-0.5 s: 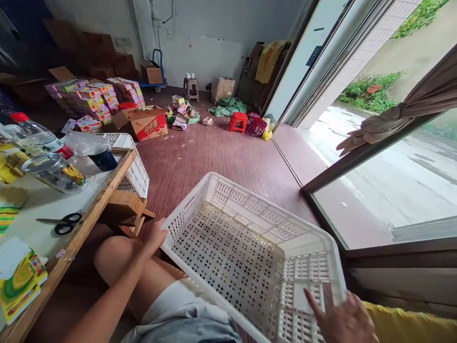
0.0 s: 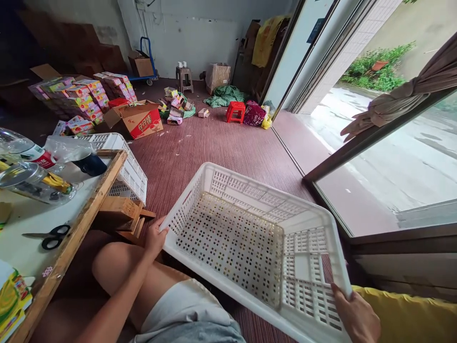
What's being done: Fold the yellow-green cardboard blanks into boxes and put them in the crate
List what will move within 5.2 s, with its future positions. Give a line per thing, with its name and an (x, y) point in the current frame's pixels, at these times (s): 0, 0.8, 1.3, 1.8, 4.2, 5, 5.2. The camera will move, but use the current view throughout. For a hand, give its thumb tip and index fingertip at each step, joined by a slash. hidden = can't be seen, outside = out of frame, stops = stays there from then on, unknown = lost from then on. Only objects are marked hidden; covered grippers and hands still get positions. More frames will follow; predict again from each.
white plastic crate: (246, 250) (245, 249) (221, 211) (213, 207) stops
yellow-green cardboard box: hidden hidden hidden hidden hidden (62, 310) (70, 324)
left hand: (169, 221)/(167, 217) (169, 221)/(167, 217) (147, 201)/(152, 189) (131, 210)/(140, 196) unknown
right hand: (335, 283)/(335, 295) (327, 272)/(333, 286) (281, 228)/(286, 230) (269, 208)/(271, 214) (1, 310)/(20, 287) (73, 289)/(91, 278) (81, 293)/(95, 286)

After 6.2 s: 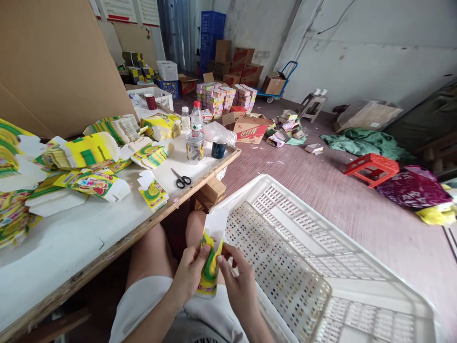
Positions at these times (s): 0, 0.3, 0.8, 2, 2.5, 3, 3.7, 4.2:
yellow-green cardboard box: (211, 259) (214, 262) (222, 258) (218, 267) (218, 270) (260, 238) stops
yellow-green cardboard box: hidden hidden hidden hidden hidden (152, 191) (205, 225) (204, 271)
left hand: (212, 242)/(219, 247) (215, 244)/(215, 259) (213, 257)/(210, 228) (212, 266)/(214, 237) (215, 265)/(216, 236) (169, 202)/(156, 190) (192, 239)/(194, 241) (197, 259)/(214, 253)
right hand: (222, 252)/(219, 246) (220, 252)/(224, 261) (231, 255)/(237, 234) (220, 252)/(219, 241) (224, 244)/(218, 239) (246, 240)/(246, 233) (205, 243)/(200, 225) (206, 248)/(203, 246)

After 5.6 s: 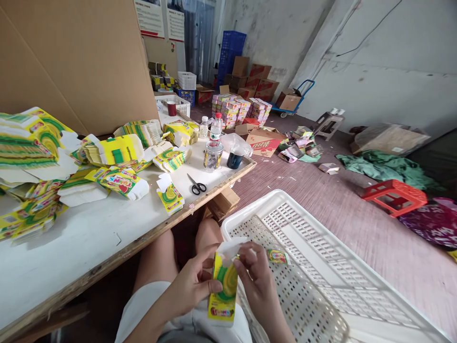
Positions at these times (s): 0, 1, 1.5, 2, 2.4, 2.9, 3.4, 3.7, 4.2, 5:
yellow-green cardboard box: (225, 284) (236, 263) (273, 244) stops
small stack of yellow-green blanks: (170, 195) (170, 195) (167, 196) (165, 193) (178, 214) (187, 233) (230, 203) (182, 188) (172, 198) (173, 196)
left hand: (225, 285)/(224, 247) (220, 257)/(221, 231) (176, 216)/(176, 204) (170, 210)/(170, 204) (165, 195)/(164, 203) (151, 199)/(157, 204) (141, 219)/(144, 225) (139, 217)/(145, 217) (143, 222)/(147, 219) (232, 217)/(241, 216)
right hand: (242, 256)/(239, 248) (244, 250)/(243, 247) (176, 193)/(180, 189) unknown

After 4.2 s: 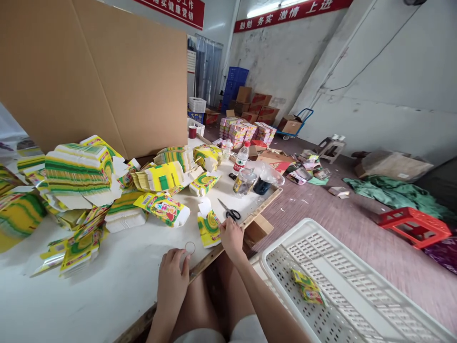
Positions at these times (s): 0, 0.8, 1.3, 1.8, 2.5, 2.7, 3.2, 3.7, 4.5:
yellow-green cardboard box: hidden (306, 264) (321, 273) (300, 277) (278, 275) (279, 276) (289, 291) (280, 282) (282, 286)
left hand: (187, 255)/(189, 251) (302, 259)/(304, 256) (309, 263)/(311, 263) (288, 267)/(290, 263) (271, 265)/(270, 256) (271, 263)/(267, 255) (281, 287)/(270, 262) (272, 278)/(271, 256) (276, 280)/(272, 258)
right hand: (219, 223)/(222, 219) (300, 265)/(293, 270) (310, 271)/(308, 254) (297, 270)/(297, 269) (279, 269)/(277, 258) (281, 265)/(285, 273) (292, 271)/(286, 276) (280, 270)/(272, 259) (281, 267)/(272, 261)

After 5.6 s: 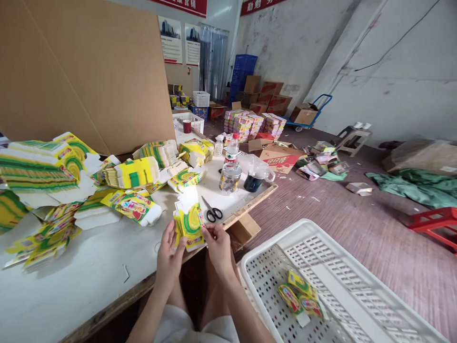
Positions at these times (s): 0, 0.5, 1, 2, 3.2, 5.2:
yellow-green cardboard box: (191, 220) (206, 261) (208, 259) (216, 280) (228, 285) (195, 296)
left hand: (186, 235)/(179, 219) (200, 253)/(211, 248) (205, 254)/(212, 245) (213, 274)/(215, 250) (221, 275)/(223, 248) unknown
right hand: (203, 226)/(201, 229) (220, 250)/(217, 238) (222, 251)/(222, 240) (232, 255)/(224, 244) (237, 258)/(230, 251) (206, 280)/(206, 281)

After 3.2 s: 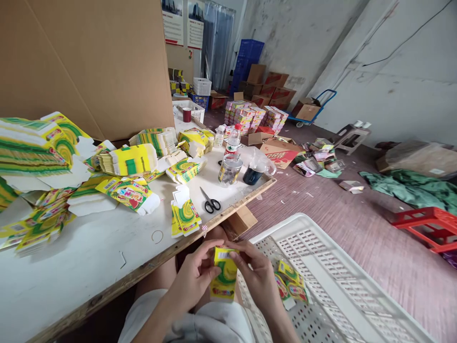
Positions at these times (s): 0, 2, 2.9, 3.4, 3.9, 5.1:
yellow-green cardboard box: (224, 273) (192, 284) (212, 266) (214, 275) (214, 270) (261, 254)
right hand: (235, 248)/(228, 241) (204, 268)/(203, 270) (222, 257)/(221, 243) (230, 253)/(220, 249) (220, 258)/(219, 242) (196, 217)/(197, 221)

